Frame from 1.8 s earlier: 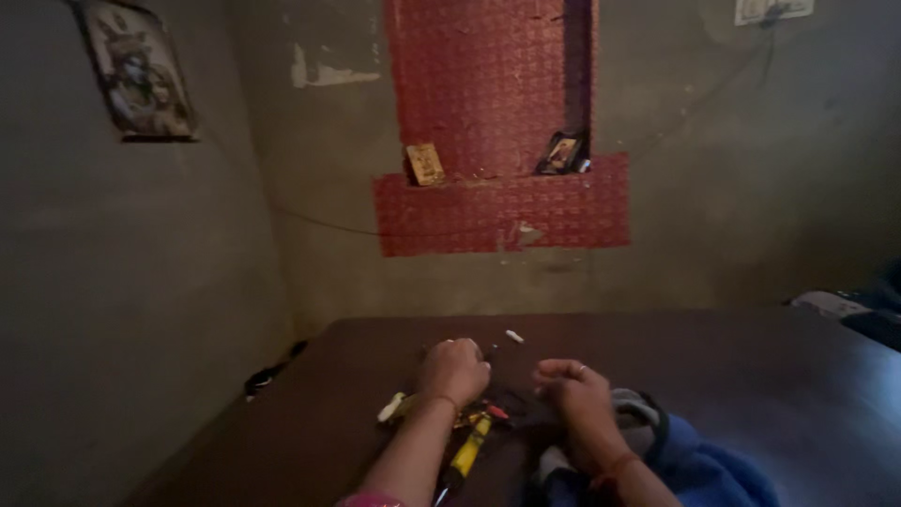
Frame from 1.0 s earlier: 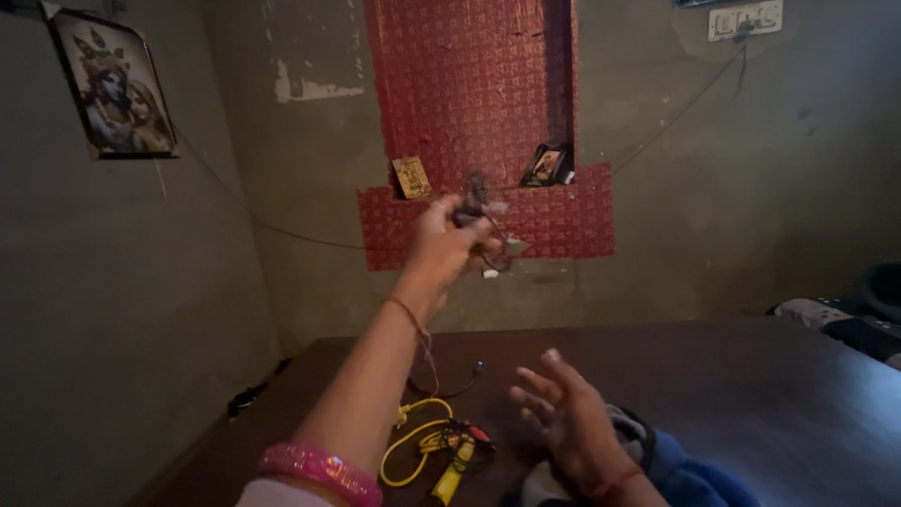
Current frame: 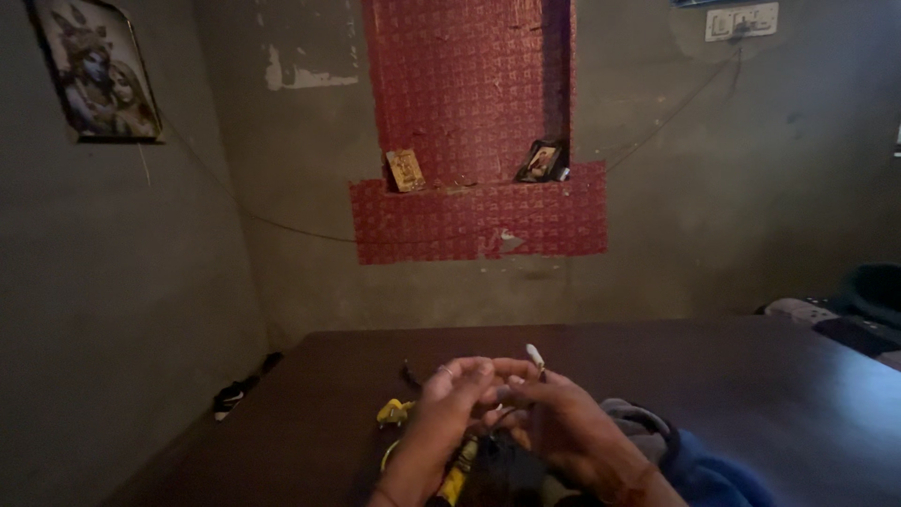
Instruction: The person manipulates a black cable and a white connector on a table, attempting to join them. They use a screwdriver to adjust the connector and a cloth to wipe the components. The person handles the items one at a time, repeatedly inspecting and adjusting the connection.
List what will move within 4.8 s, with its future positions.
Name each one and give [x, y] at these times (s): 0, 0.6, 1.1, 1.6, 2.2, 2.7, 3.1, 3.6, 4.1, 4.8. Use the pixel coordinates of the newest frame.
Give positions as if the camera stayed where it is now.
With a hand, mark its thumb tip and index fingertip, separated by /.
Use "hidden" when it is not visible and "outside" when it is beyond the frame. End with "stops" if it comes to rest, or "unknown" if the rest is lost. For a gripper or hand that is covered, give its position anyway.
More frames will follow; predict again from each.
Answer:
thin black cable with white connectors: [512, 403] [544, 389] [502, 385] [519, 377] [510, 373] [490, 376] [509, 377] [480, 353] [470, 353] [504, 355]
left hand: [485, 365]/[492, 371] [546, 466]/[547, 437] [490, 374]/[490, 359] [506, 403]/[494, 381] [457, 357]/[460, 360] [436, 352]/[440, 357] [474, 370]/[471, 360] [455, 376]/[453, 341] [468, 360]/[477, 348] [471, 361]/[481, 361]
right hand: [508, 384]/[488, 371] [570, 345]/[554, 329] [543, 353]/[521, 357] [541, 352]/[545, 358] [590, 337]/[591, 345] [569, 348]/[571, 368] [532, 358]/[528, 357] [519, 363]/[499, 369] [502, 379]/[498, 373] [535, 368]/[548, 341]

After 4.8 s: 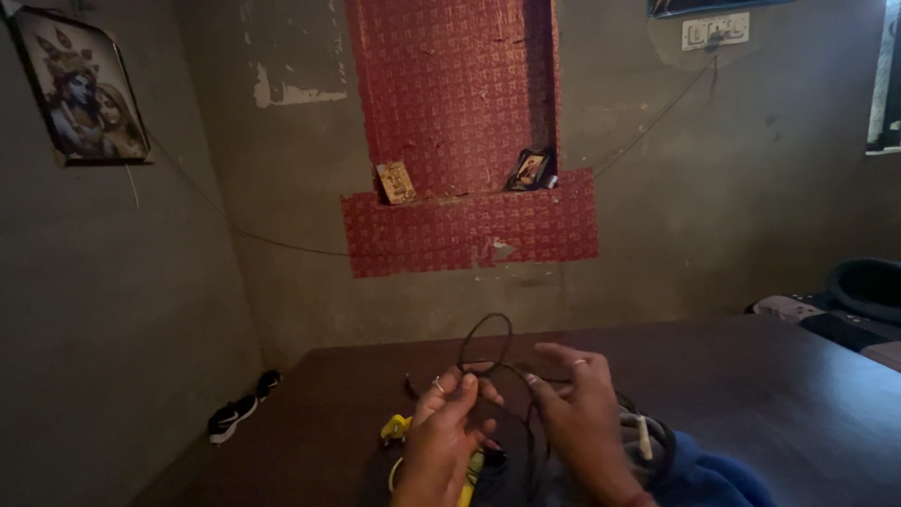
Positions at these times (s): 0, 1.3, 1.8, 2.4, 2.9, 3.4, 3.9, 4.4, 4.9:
thin black cable with white connectors: [503, 369] [524, 399] [515, 399] [505, 401] [505, 396] [492, 416] [495, 382] [524, 388] [539, 406]
left hand: [470, 376]/[481, 375] [508, 388]/[497, 383] [439, 391]/[401, 351] [421, 379]/[447, 390] [377, 374]/[427, 354] [404, 363]/[452, 352] [490, 388]/[489, 403] [514, 410]/[510, 412] [518, 397]/[516, 414]
right hand: [534, 380]/[546, 353] [537, 370]/[544, 365] [549, 362]/[553, 361] [542, 377]/[549, 376] [544, 370]/[545, 367] [512, 398]/[513, 389] [509, 388]/[506, 397] [534, 364]/[532, 388] [551, 353]/[543, 375]

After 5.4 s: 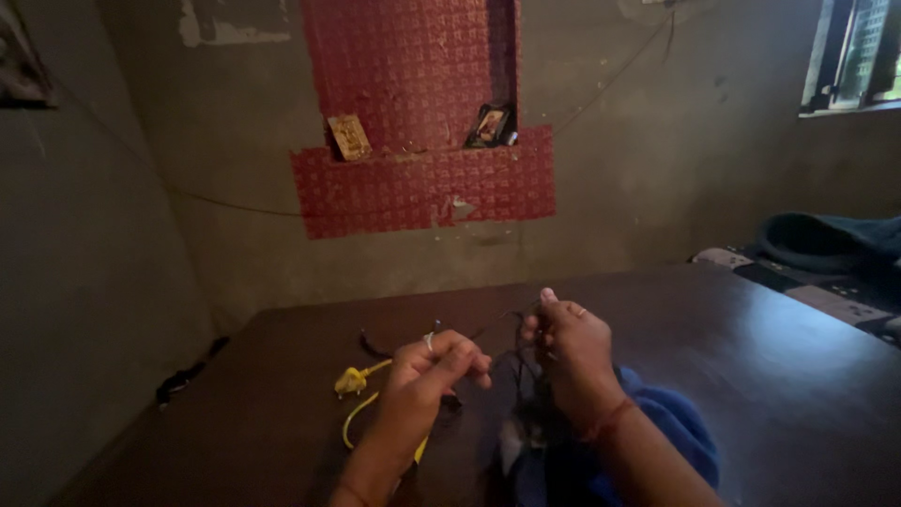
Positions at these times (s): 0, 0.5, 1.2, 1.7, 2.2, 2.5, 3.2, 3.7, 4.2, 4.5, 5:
thin black cable with white connectors: [515, 345] [484, 375] [522, 365] [499, 346] [464, 336] [454, 331] [451, 327] [471, 328] [451, 348] [458, 342] [476, 341]
left hand: [465, 344]/[482, 366] [477, 352]/[479, 391] [382, 318]/[403, 317] [491, 362]/[490, 348] [375, 318]/[391, 333] [325, 324]/[345, 322] [386, 316]/[319, 290] [399, 352]/[394, 351] [428, 354]/[430, 361] [409, 340]/[425, 359] [444, 379]/[441, 386]
right hand: [545, 290]/[542, 318] [466, 323]/[473, 343] [540, 295]/[537, 309] [542, 295]/[527, 300] [558, 306]/[551, 318] [563, 295]/[561, 305] [586, 285]/[603, 293] [605, 291]/[623, 289] [486, 340]/[481, 313] [482, 335]/[489, 323] [499, 319]/[505, 311]

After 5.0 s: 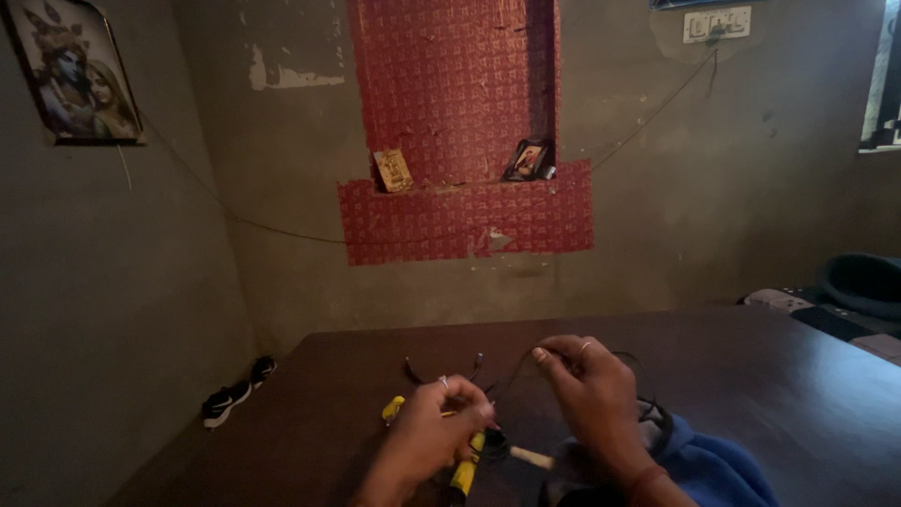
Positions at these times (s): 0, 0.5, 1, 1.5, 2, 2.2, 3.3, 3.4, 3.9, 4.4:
thin black cable with white connectors: [518, 373] [503, 379] [499, 371] [504, 392] [539, 372] [511, 371] [470, 368] [460, 372] [471, 370] [482, 382]
left hand: [485, 410]/[482, 416] [378, 345]/[392, 355] [473, 382]/[469, 376] [489, 399]/[490, 403] [425, 361]/[408, 352] [417, 367]/[367, 330] [434, 355]/[439, 348] [414, 354]/[420, 347] [429, 360]/[435, 352] [465, 379]/[449, 330]
right hand: [541, 352]/[548, 344] [597, 347]/[602, 350] [563, 353]/[587, 343] [515, 366]/[517, 360] [583, 332]/[579, 343] [516, 360]/[526, 365] [489, 390]/[486, 387] [482, 397]/[476, 387] [499, 375]/[498, 366] [506, 371]/[510, 362]

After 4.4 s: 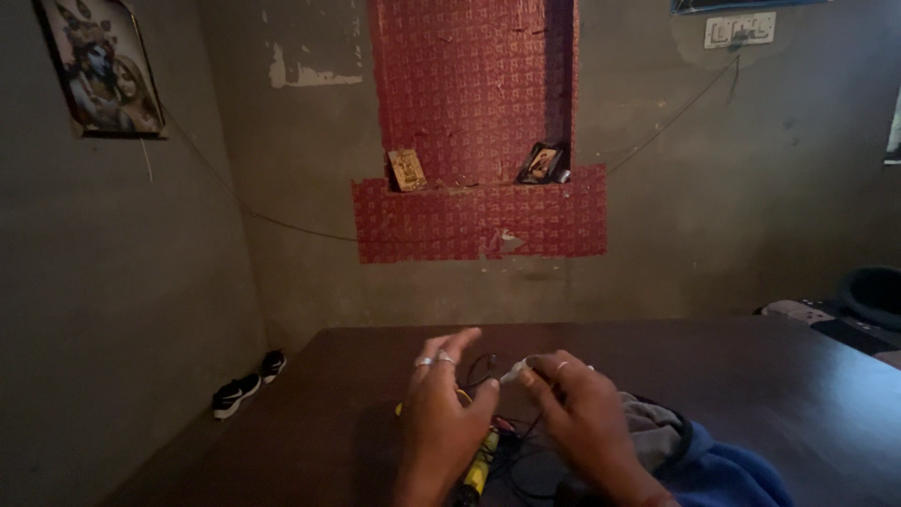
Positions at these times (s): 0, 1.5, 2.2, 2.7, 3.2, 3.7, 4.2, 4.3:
thin black cable with white connectors: [504, 386] [492, 379] [497, 401] [508, 400] [523, 396] [500, 381] [489, 386] [494, 388]
left hand: [487, 381]/[472, 332] [483, 379]/[473, 366] [480, 379]/[469, 363] [488, 397]/[496, 375] [521, 399]/[523, 387] [496, 372]/[495, 365] [480, 366]/[478, 363] [483, 370]/[461, 350]
right hand: [528, 376]/[532, 366] [506, 392]/[508, 371] [503, 406]/[509, 397] [524, 393]/[518, 377] [534, 376]/[520, 372] [514, 384]/[511, 382] [495, 397]/[502, 395] [508, 395]/[516, 390]

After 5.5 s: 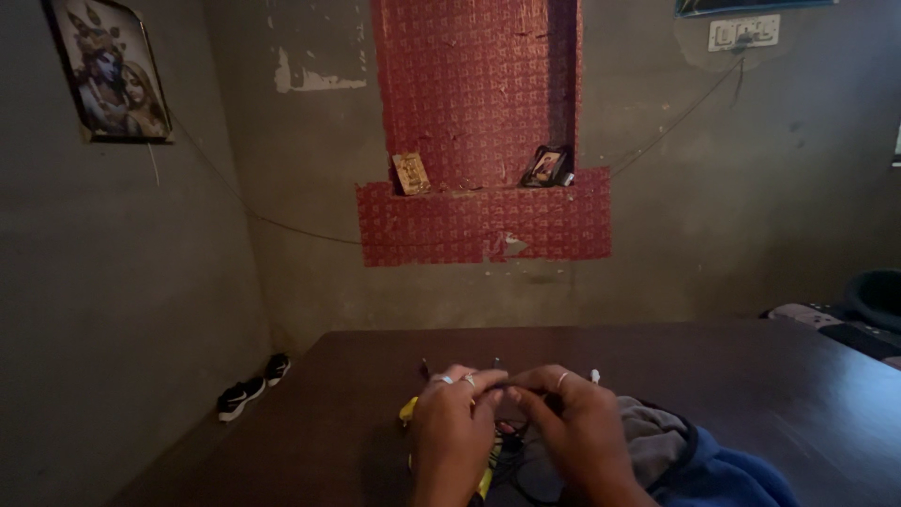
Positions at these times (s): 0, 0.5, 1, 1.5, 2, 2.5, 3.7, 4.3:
thin black cable with white connectors: [505, 394] [491, 383] [501, 389] [488, 381] [499, 387] [502, 389] [500, 393] [482, 387]
left hand: [495, 390]/[494, 374] [470, 373]/[479, 366] [487, 382]/[490, 366] [467, 378]/[471, 367] [492, 391]/[462, 354] [484, 383]/[479, 364] [486, 385]/[495, 367] [459, 380]/[461, 368]
right hand: [516, 393]/[522, 386] [513, 391]/[507, 385] [510, 394]/[512, 380] [511, 389]/[501, 378] [519, 392]/[522, 375] [515, 393]/[522, 367] [515, 400]/[514, 378] [504, 397]/[507, 384]

